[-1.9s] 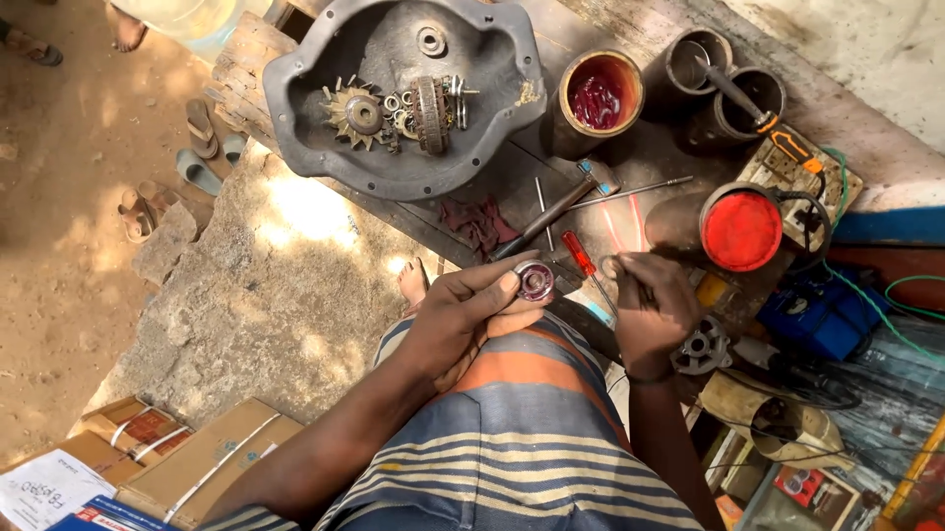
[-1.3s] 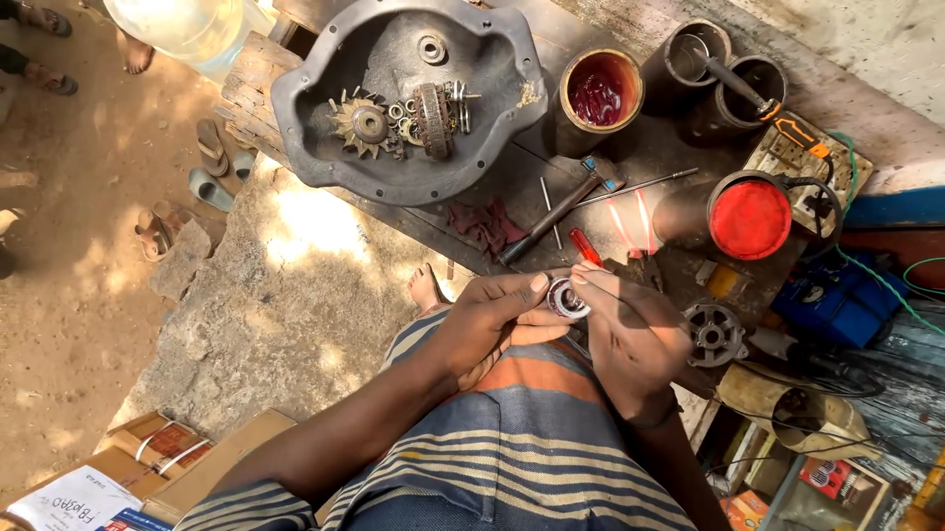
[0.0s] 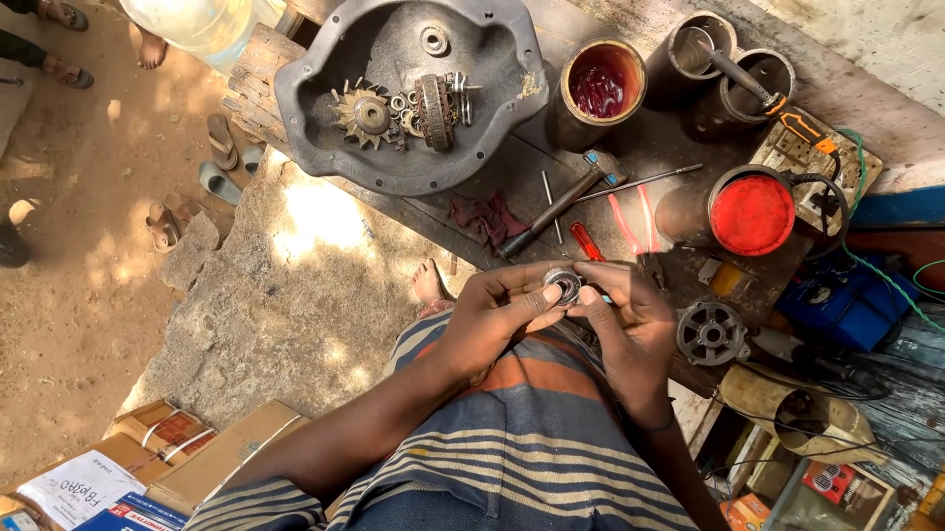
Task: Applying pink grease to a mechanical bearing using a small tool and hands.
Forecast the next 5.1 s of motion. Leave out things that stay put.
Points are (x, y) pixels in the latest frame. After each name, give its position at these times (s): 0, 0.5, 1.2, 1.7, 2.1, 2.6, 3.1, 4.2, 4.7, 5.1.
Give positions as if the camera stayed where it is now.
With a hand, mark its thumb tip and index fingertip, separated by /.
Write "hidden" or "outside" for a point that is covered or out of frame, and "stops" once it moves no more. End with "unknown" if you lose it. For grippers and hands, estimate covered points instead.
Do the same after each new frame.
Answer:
small round metal ball bearing: (561, 286) (561, 295) (547, 293) (546, 288) (539, 291) (522, 282) (514, 268) (513, 266) (514, 277) (518, 277)
left hand: (551, 290)/(567, 269) (545, 296)/(554, 281) (531, 299)/(536, 280) (530, 300)/(531, 277) (522, 301)/(526, 278) (509, 296)/(510, 272) (501, 281)/(500, 259) (495, 270)/(502, 262) (504, 280)/(504, 264) (506, 279)/(508, 264)
right hand: (586, 290)/(582, 269) (580, 293)/(577, 277) (564, 295)/(558, 276) (563, 295)/(560, 279) (554, 298)/(552, 280) (539, 290)/(535, 272) (529, 281)/(526, 262) (525, 276)/(527, 265) (527, 284)/(527, 274) (534, 284)/(530, 272)

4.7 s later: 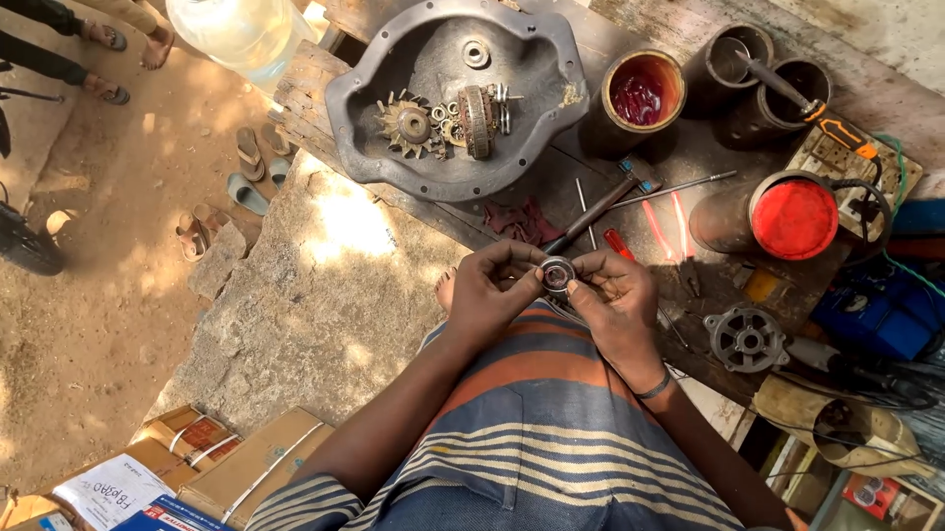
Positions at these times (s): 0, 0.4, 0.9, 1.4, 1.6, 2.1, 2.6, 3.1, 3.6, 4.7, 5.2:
small round metal ball bearing: (555, 274) (558, 274) (625, 292) (652, 322) (652, 305) (587, 265) (598, 274) hidden hidden hidden hidden
maroon cloth rag: (521, 223) (521, 223) (521, 223) (556, 222) (562, 228) (669, 257) (648, 275) (603, 290) (577, 267) (528, 233) (498, 263)
left hand: (546, 277)/(545, 262) (547, 276)/(548, 262) (499, 226)/(502, 250) (517, 242)/(512, 232) (508, 245)/(510, 245) (574, 242)/(600, 214) (573, 255)/(595, 232) (554, 260)/(574, 248) (556, 268)/(553, 267) (536, 252)/(551, 217) (547, 265)/(542, 244)
right hand: (568, 281)/(568, 272) (574, 282)/(569, 270) (644, 299)/(631, 292) (668, 320)/(656, 316) (677, 308)/(655, 297) (623, 297)/(592, 261) (625, 298)/(597, 271) (626, 289)/(602, 265) (589, 277)/(577, 258) (558, 271)/(562, 243) (563, 260)/(569, 246)

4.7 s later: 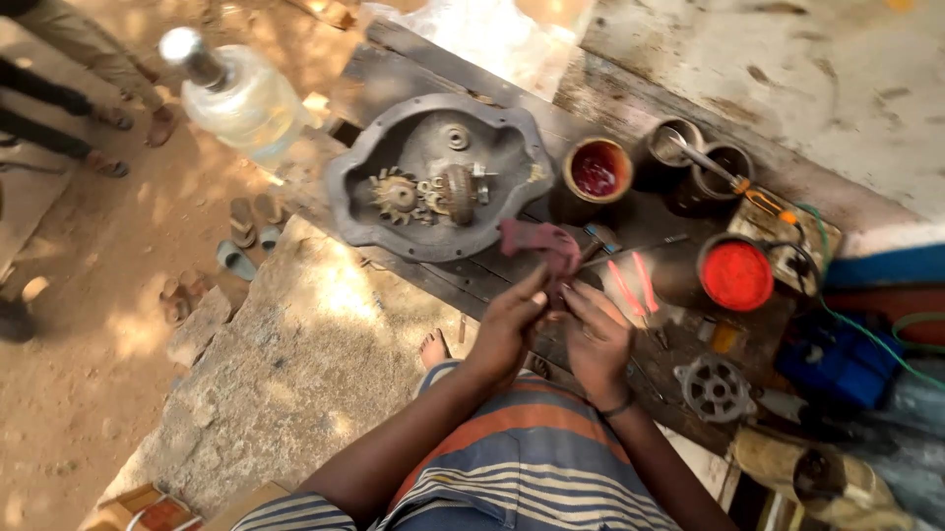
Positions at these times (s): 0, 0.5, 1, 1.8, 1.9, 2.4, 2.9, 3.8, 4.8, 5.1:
maroon cloth rag: (546, 251) (542, 272) (511, 298) (382, 297) (383, 294) (423, 302) (461, 327) (513, 351) (459, 329) (457, 323)
left hand: (539, 293)/(552, 266) (547, 308)/(542, 290) (507, 314)/(507, 299) (365, 314)/(364, 307) (370, 315)/(371, 303) (412, 317)/(415, 301) (453, 346)/(450, 313) (500, 363)/(508, 347) (453, 339)/(444, 322) (451, 333)/(443, 312)
right hand: (558, 312)/(562, 286) (562, 302)/(568, 291) (509, 320)/(511, 288) (408, 317)/(413, 281) (409, 317)/(414, 280) (421, 322)/(424, 291) (456, 329)/(453, 286) (566, 291)/(526, 306) (482, 330)/(469, 317) (472, 346)/(462, 314)

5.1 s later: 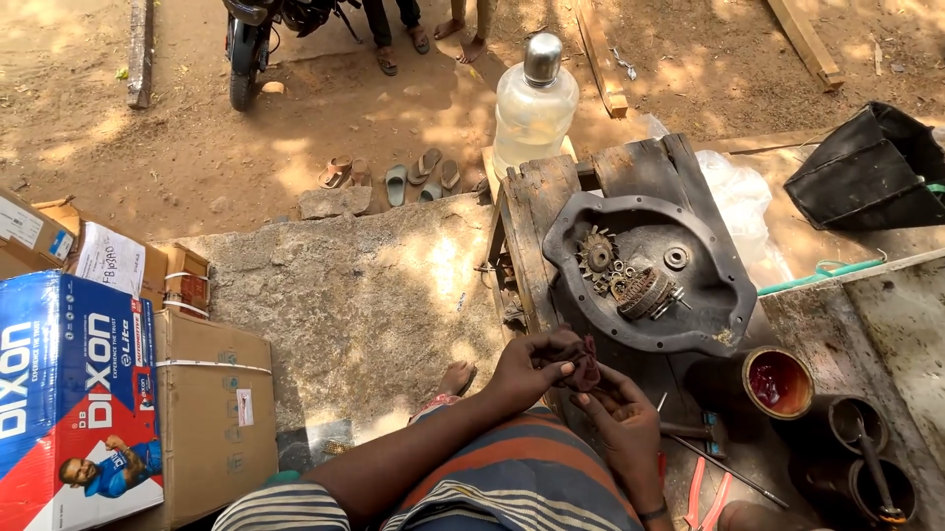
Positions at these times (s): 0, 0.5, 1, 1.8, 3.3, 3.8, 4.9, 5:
small round metal ball bearing: hidden hidden hidden hidden (649, 312) hidden (677, 360) (689, 350)
maroon cloth rag: (582, 366) (578, 366) (593, 367) (593, 364) (655, 284) (632, 312) (674, 378) (694, 372)
left hand: (570, 368)/(575, 347) (569, 365)/(569, 353) (571, 372)/(571, 358) (564, 349)/(563, 336) (634, 317)/(671, 294) (637, 299)/(650, 297) (678, 339)/(695, 358) (683, 327)/(708, 343)
right hand: (584, 395)/(591, 364) (578, 385)/(584, 362) (590, 384)/(594, 355) (600, 375)/(600, 360) (653, 335)/(677, 333) (617, 332)/(642, 317) (659, 399)/(679, 403) (647, 397)/(672, 402)

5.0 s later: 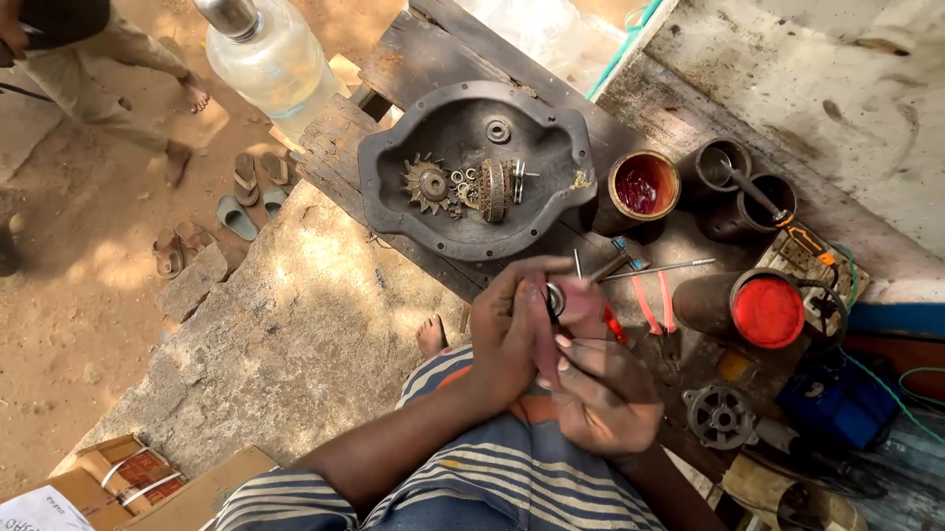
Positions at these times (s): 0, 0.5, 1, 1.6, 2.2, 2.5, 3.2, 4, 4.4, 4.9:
small round metal ball bearing: (554, 299) (609, 322) (692, 354) (785, 390) (755, 412) (687, 397) (614, 375) (720, 359) (765, 353) (782, 353)
maroon cloth rag: (570, 317) (599, 313) (685, 387) (766, 384) (686, 379) (674, 352) (610, 357) (672, 355) (679, 366) (758, 344)
left hand: (536, 283)/(566, 273) (600, 343)/(586, 257) (690, 380)/(690, 341) (757, 397)/(770, 338) (682, 379)/(696, 355) (672, 406)/(683, 355) (600, 363)/(612, 340) (679, 386)/(692, 359) (652, 338)/(668, 332) (745, 328)/(750, 358)
right hand: (550, 369)/(568, 365) (592, 399)/(609, 387) (665, 435)/(681, 429) (782, 419)/(811, 382) (754, 411)/(778, 423) (698, 407)/(706, 420) (621, 395)/(632, 370) (702, 393)/(695, 378) (784, 361)/(768, 348) (814, 368)/(779, 354)

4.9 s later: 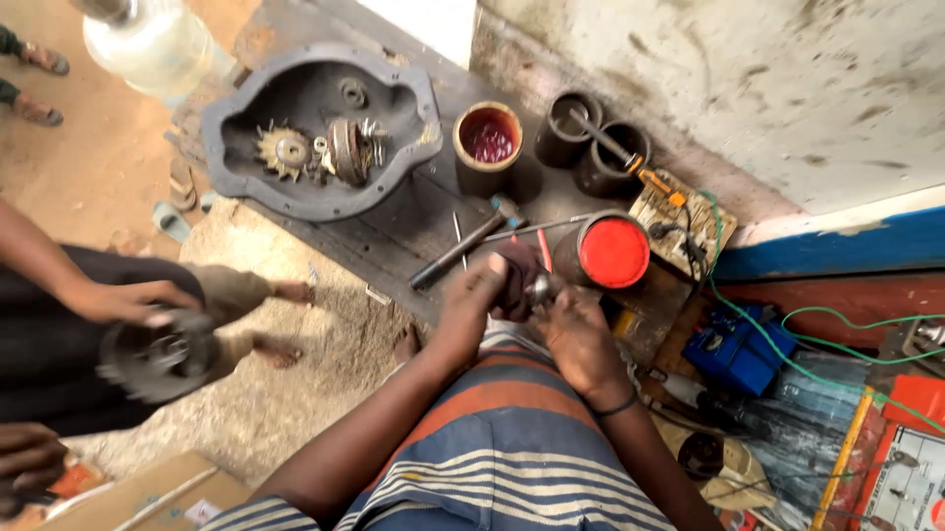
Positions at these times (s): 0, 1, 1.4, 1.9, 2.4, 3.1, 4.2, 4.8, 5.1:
small round metal ball bearing: (542, 288) hidden hidden (503, 301) (460, 305) (427, 346) (436, 278) (396, 365) (379, 367)
maroon cloth rag: (515, 280) (508, 291) (497, 315) (469, 290) (488, 250) (487, 261) (469, 262) hidden hidden
left hand: (498, 264)/(513, 295) (500, 328)/(520, 286) (486, 314)/(491, 318) (460, 295)/(473, 293) (323, 257)/(451, 211) (345, 251)/(440, 209) (307, 272)/(424, 217) (308, 250)/(431, 199) (312, 251)/(421, 199)
right hand: (566, 299)/(543, 291) (505, 356)/(505, 312) (489, 347)/(473, 327) (536, 315)/(485, 282) (460, 341)/(443, 310) (441, 348)/(424, 332) (438, 350)/(431, 326) (424, 365)/(411, 334) (406, 350)/(389, 338)

